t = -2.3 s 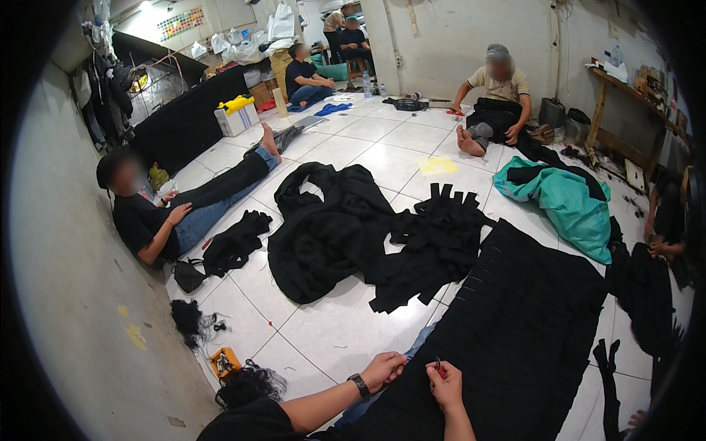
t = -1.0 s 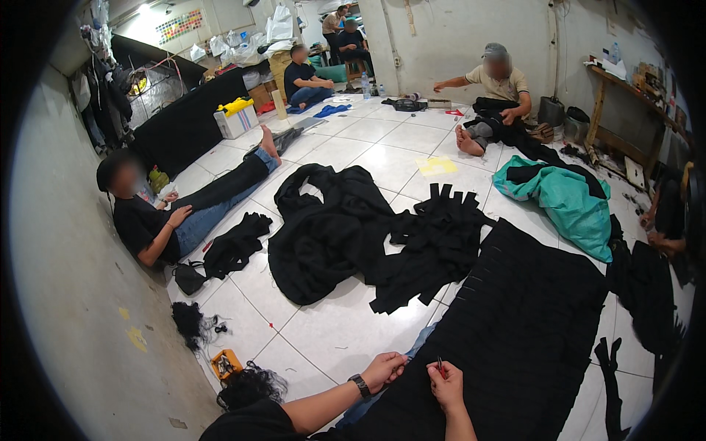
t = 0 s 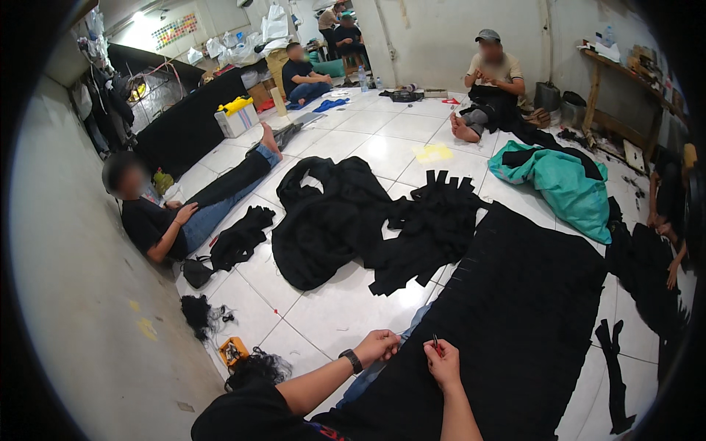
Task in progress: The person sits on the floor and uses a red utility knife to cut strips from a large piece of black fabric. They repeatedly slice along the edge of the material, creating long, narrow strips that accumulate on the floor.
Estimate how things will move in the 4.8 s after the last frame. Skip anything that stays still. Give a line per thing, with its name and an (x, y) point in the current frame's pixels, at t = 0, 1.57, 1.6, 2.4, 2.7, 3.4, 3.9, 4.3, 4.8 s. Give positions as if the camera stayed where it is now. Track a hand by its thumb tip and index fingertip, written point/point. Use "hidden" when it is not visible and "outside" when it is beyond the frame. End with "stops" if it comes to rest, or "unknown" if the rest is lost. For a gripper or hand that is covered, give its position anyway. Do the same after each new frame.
left hand: (400, 337)/(399, 343) (407, 350)/(397, 354) (408, 350)/(398, 355) (402, 349)/(393, 357) (403, 348)/(394, 357) (401, 348)/(397, 354) (406, 352)/(397, 357) (401, 350)/(394, 356) (403, 344)/(401, 347)

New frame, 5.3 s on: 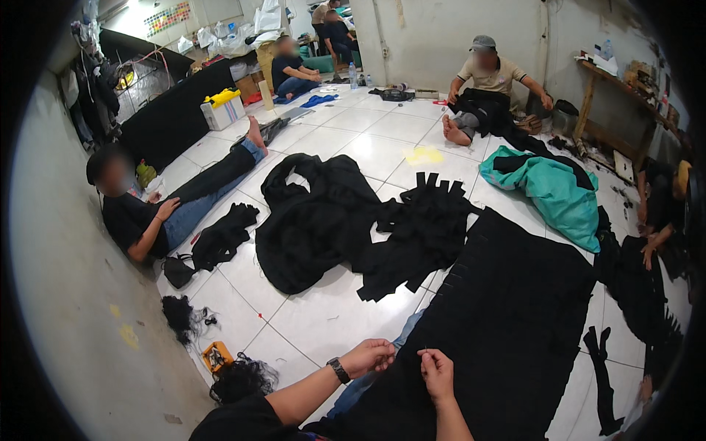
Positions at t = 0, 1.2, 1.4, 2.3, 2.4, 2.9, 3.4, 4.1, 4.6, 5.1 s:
red thread snips: (422, 354) (420, 365) (419, 368) stops
right hand: (422, 356)/(419, 354) (412, 369)/(419, 361) stops

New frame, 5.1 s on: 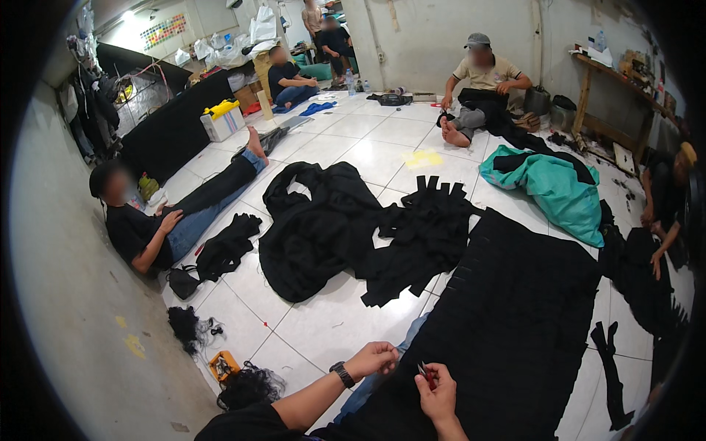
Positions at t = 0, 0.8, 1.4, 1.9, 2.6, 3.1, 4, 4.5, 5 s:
red thread snips: (427, 375) (411, 378) (402, 365) (411, 350) (395, 379) (394, 377) (428, 375) (428, 376) (453, 374)
large black fabric panel: (502, 327) (480, 356) (477, 353) (480, 349) (473, 352) (473, 351) (498, 323) stops
left hand: (397, 354)/(397, 359) (395, 354)/(394, 358) (395, 353)/(395, 356) (397, 352)/(396, 355) (388, 355)/(388, 357) (382, 357)/(382, 360) (376, 396)/(368, 400) (337, 380)/(334, 388) (344, 364)/(336, 363)
right hand: (419, 377)/(426, 367) (410, 380)/(415, 370) (406, 375)/(408, 367) (415, 363)/(416, 353) (401, 388)/(402, 380) (399, 387)/(400, 378) (421, 380)/(429, 371) (423, 381)/(428, 372) (445, 375)/(453, 363)

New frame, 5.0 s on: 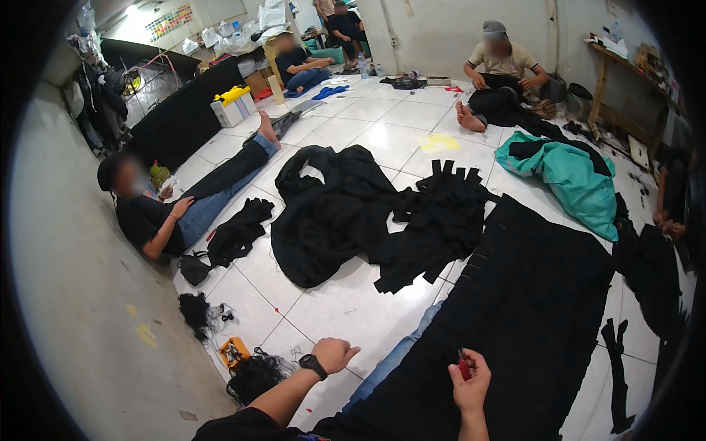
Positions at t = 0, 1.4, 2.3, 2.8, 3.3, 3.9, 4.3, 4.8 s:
red thread snips: (463, 365) (561, 391) (479, 353) (428, 351) (424, 344) (437, 332) (426, 366) (439, 372)
large black fabric panel: (510, 318) (501, 342) (498, 339) (500, 341) (500, 344) (503, 341) (498, 349) (492, 352)
left hand: (353, 352)/(346, 351) (416, 361)/(402, 353) (425, 351)/(416, 346) (419, 337)/(417, 341) (419, 335)/(417, 339) (419, 334)/(418, 337) (410, 337)/(410, 341) (349, 335)/(346, 333)
right hand: (455, 366)/(464, 354) (553, 385)/(553, 404) (476, 355)/(478, 355) (428, 357)/(434, 345) (429, 356)/(431, 343) (441, 343)/(443, 332) (426, 367)/(431, 354) (438, 374)/(445, 361)

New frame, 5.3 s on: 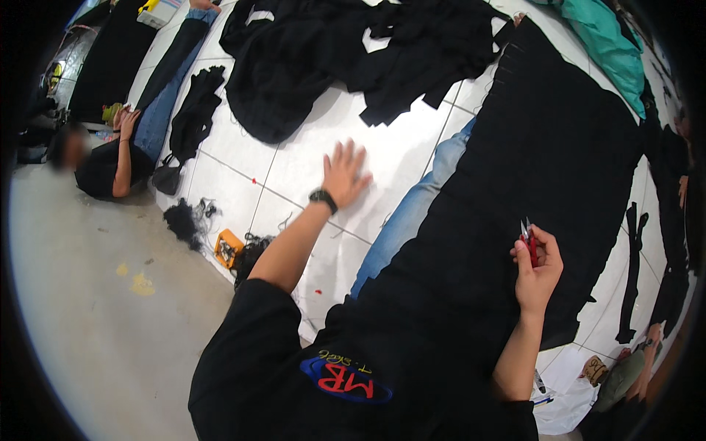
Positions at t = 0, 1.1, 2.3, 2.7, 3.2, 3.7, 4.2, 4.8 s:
red thread snips: (529, 241) (592, 271) (646, 356) (616, 368) (586, 288) (569, 265) (544, 233) (514, 216)
large black fabric panel: (513, 198) (513, 198) (525, 222) (537, 180) (519, 194) (503, 226) (510, 226) (514, 213)
left hand: (362, 181)/(357, 154) (347, 202)/(345, 195) (395, 157)/(450, 149) (412, 210)/(430, 200) (421, 236)/(416, 221) (437, 253)/(432, 210) (485, 219)/(483, 183) (480, 192)/(476, 192)
right hand: (520, 241)/(529, 228) (586, 259)/(597, 255) (649, 335)/(635, 346) (614, 350)/(602, 359) (571, 277)/(575, 284) (544, 295)/(545, 308) (535, 240)/(543, 219) (509, 220)/(521, 207)

